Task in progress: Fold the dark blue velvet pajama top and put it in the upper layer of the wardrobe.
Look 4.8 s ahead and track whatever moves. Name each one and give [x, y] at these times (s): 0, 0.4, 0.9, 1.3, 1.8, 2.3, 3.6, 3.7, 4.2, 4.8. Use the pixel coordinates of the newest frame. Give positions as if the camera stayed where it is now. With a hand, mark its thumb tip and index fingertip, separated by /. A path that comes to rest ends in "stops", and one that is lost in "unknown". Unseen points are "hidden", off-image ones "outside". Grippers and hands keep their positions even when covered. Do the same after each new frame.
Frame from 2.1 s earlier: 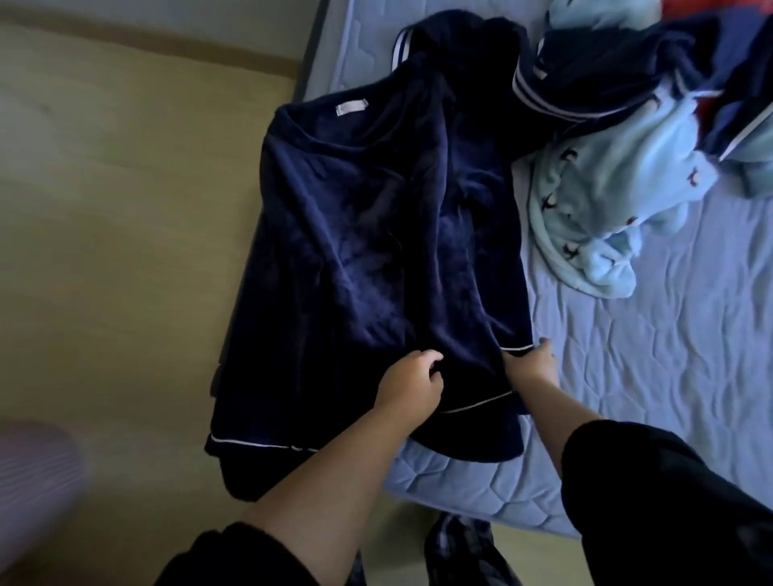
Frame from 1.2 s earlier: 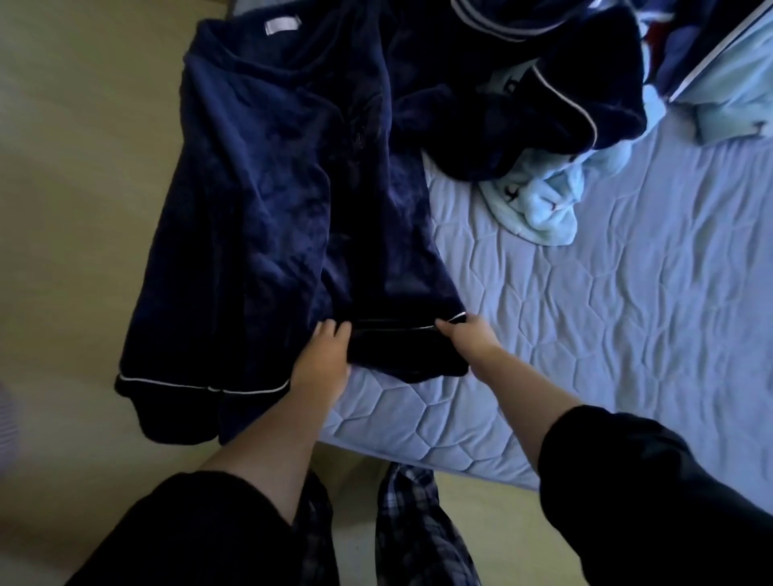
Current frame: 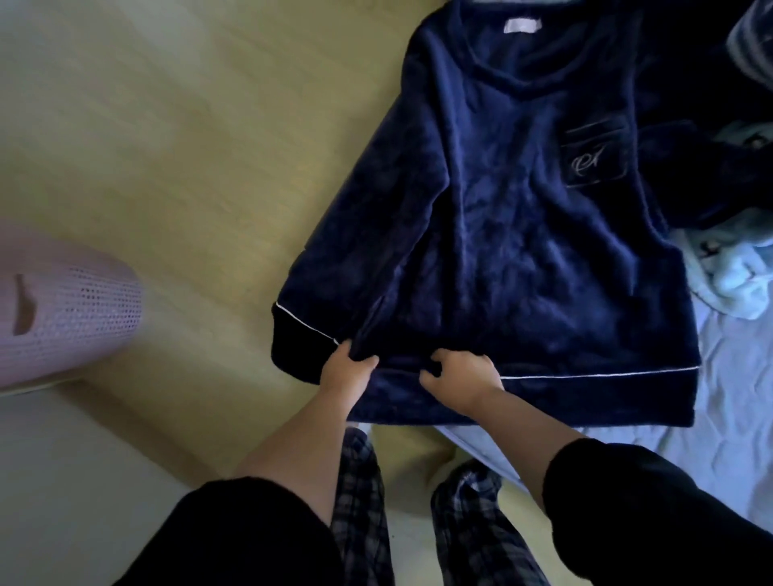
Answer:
dark blue velvet pajama top: [519, 224] [517, 224] [476, 200] [428, 137] [504, 196] [506, 229] [529, 220] [528, 225] [524, 228] [547, 212]
left hand: [377, 354]/[361, 346] [331, 318]/[292, 317] [96, 190]/[89, 209] [160, 117]/[158, 108] [544, 37]/[541, 47] [446, 205]/[445, 225] [440, 242]/[442, 234] [437, 243]/[437, 240] [515, 223]/[529, 204] [575, 261]/[607, 231]
right hand: [422, 366]/[434, 357] [394, 374]/[399, 336] [379, 334]/[393, 320] [306, 149]/[311, 171] [552, 142]/[515, 158] [612, 201]/[589, 234] [641, 264]/[623, 262] [639, 276]/[624, 273] [617, 281]/[622, 271] [632, 282]/[631, 270]

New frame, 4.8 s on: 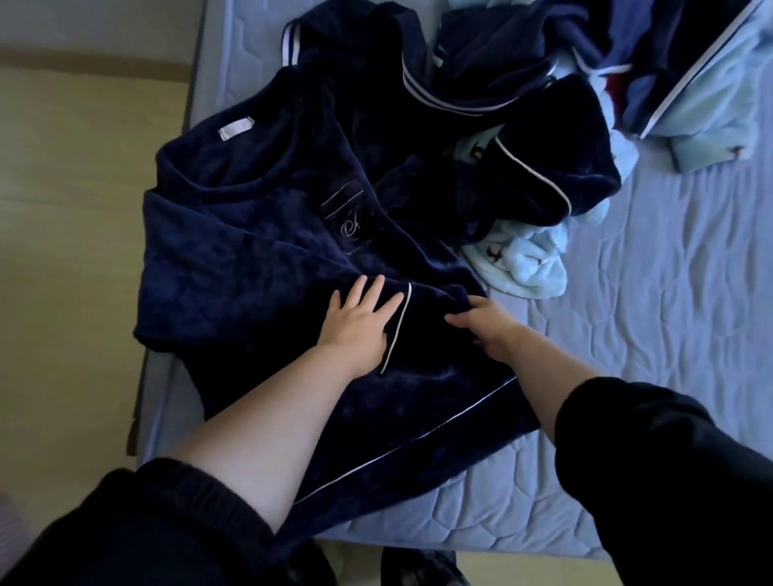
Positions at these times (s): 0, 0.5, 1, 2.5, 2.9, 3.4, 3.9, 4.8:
dark blue velvet pajama top: [338, 290] [326, 286] [325, 286] [266, 315] [254, 314] [320, 308] [329, 292] [286, 313]
left hand: [381, 327]/[398, 285] [371, 340]/[376, 297] [381, 335]/[381, 293] [142, 287]/[170, 302] [178, 288]/[157, 238] [279, 307]/[255, 270] [376, 280]/[366, 260] [267, 207]/[328, 242]
right hand: [443, 320]/[443, 303] [443, 307]/[431, 293] [474, 290]/[439, 311] [236, 243]/[248, 207] [253, 281]/[250, 234] [384, 315]/[400, 279] [489, 197]/[497, 169] [330, 258]/[321, 262]

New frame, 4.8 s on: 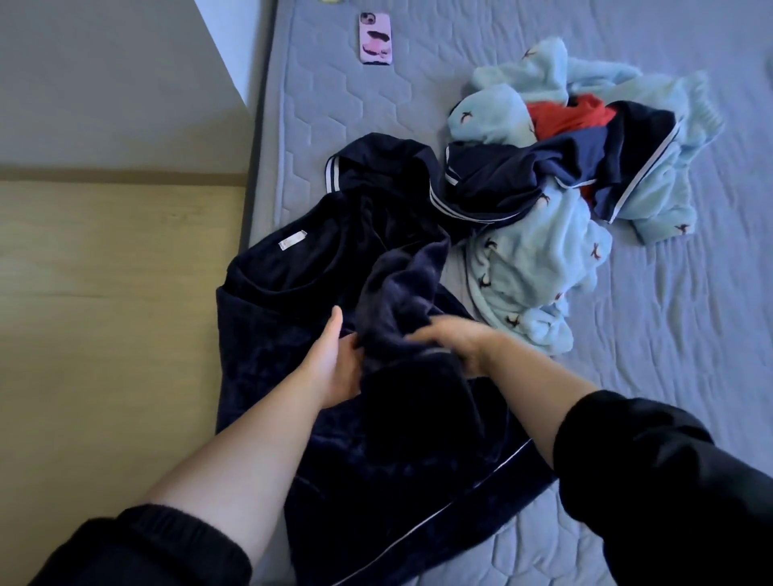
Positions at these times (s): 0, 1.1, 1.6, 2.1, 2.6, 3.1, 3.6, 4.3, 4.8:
dark blue velvet pajama top: [368, 393] [357, 376] [362, 381] [358, 377] [364, 383] [366, 372] [363, 368] [368, 367] [369, 381]
left hand: [345, 309]/[390, 331] [372, 384]/[369, 378] [334, 404]/[344, 418] [333, 428]/[334, 421] [318, 443]/[316, 426] [333, 381]/[332, 387] [324, 391]/[325, 395] [359, 387]/[352, 350] [343, 424]/[346, 381]
right hand: [402, 347]/[394, 350] [391, 442]/[404, 410] [421, 405]/[408, 415] [356, 431]/[351, 413] [390, 441]/[399, 437] [420, 324]/[427, 327] [422, 349]/[432, 347] [456, 383]/[457, 347] [421, 411]/[402, 362]

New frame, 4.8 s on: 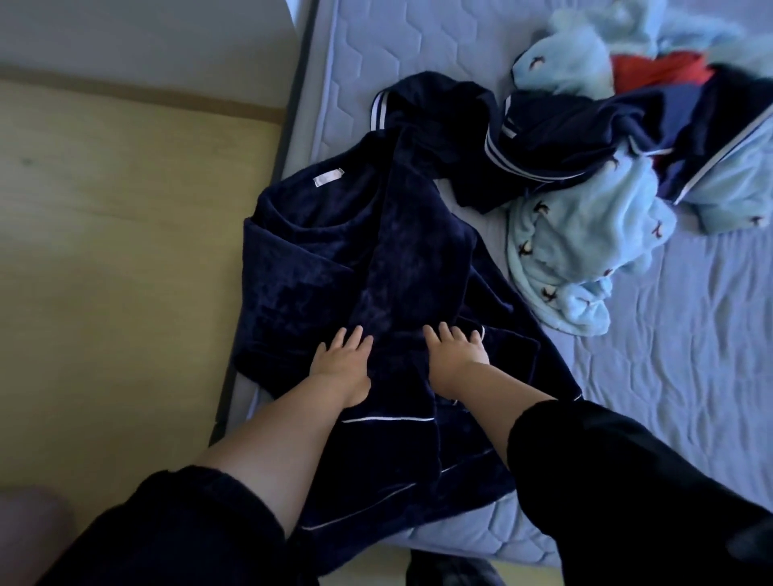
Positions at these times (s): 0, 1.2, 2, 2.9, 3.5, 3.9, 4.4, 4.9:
dark blue velvet pajama top: [393, 332] [361, 335] [354, 313] [383, 383] [423, 426] stops
left hand: [361, 372]/[369, 330] [296, 285]/[282, 248] [271, 223]/[259, 221] [236, 337]/[253, 332] [319, 510]/[337, 490] [340, 543]/[362, 529] [350, 408]/[348, 385] [310, 410]/[291, 395]
right hand: [443, 371]/[430, 319] [363, 282]/[376, 230] [361, 283]/[375, 230] [389, 257]/[378, 249] [522, 416]/[500, 408] [531, 465]/[509, 455] [447, 362]/[443, 351] [456, 342]/[442, 327]

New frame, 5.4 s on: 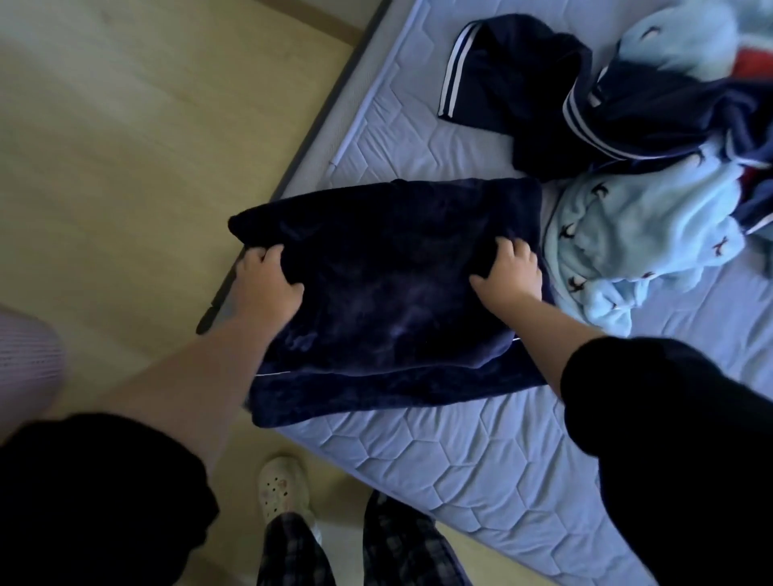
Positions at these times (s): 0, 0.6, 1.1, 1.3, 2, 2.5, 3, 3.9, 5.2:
dark blue velvet pajama top: [396, 296] [398, 296] [396, 311] [398, 307] [400, 313] [394, 309] [400, 313] [432, 311] [448, 329]
left hand: [301, 281]/[277, 242] [314, 355]/[311, 342] [337, 350]/[325, 293] [357, 384]/[371, 326] [338, 307]/[321, 267] [357, 340]/[345, 302] [372, 336]/[351, 305] [511, 350]/[486, 330] [379, 368]/[351, 375]
right hand: [472, 276]/[501, 238] [526, 325]/[525, 324] [488, 354]/[512, 303] [471, 372]/[462, 321] [477, 279]/[493, 244] [436, 302]/[436, 264] [436, 305]/[438, 266] [509, 297]/[479, 295] [410, 276]/[397, 245]

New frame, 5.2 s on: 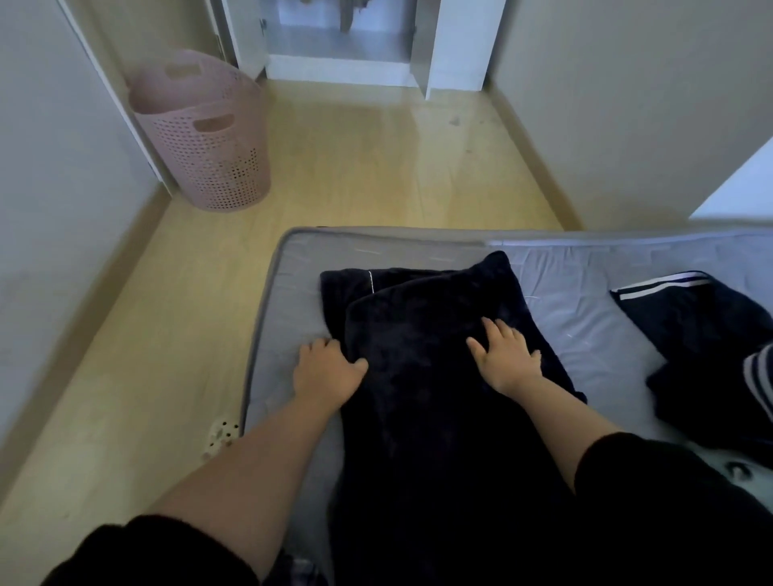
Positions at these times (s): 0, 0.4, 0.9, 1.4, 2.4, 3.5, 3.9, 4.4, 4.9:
dark blue velvet pajama top: [441, 423] [453, 421] [443, 389] [452, 433] [470, 507] [441, 382] [444, 381] [443, 378] [450, 380]
left hand: [362, 358]/[339, 345] [372, 339]/[369, 333] [435, 392]/[428, 347] [485, 541]/[462, 472] [389, 489]/[408, 485] [423, 341]/[425, 306] [415, 348]/[409, 314] [419, 333]/[421, 300] [407, 328]/[381, 284]
right hand: [467, 338]/[483, 318] [502, 320]/[513, 323] [476, 355]/[481, 318] [501, 535]/[499, 486] [552, 489]/[545, 487] [478, 285]/[484, 266] [506, 311]/[532, 298] [439, 329]/[438, 288] [519, 333]/[544, 332]

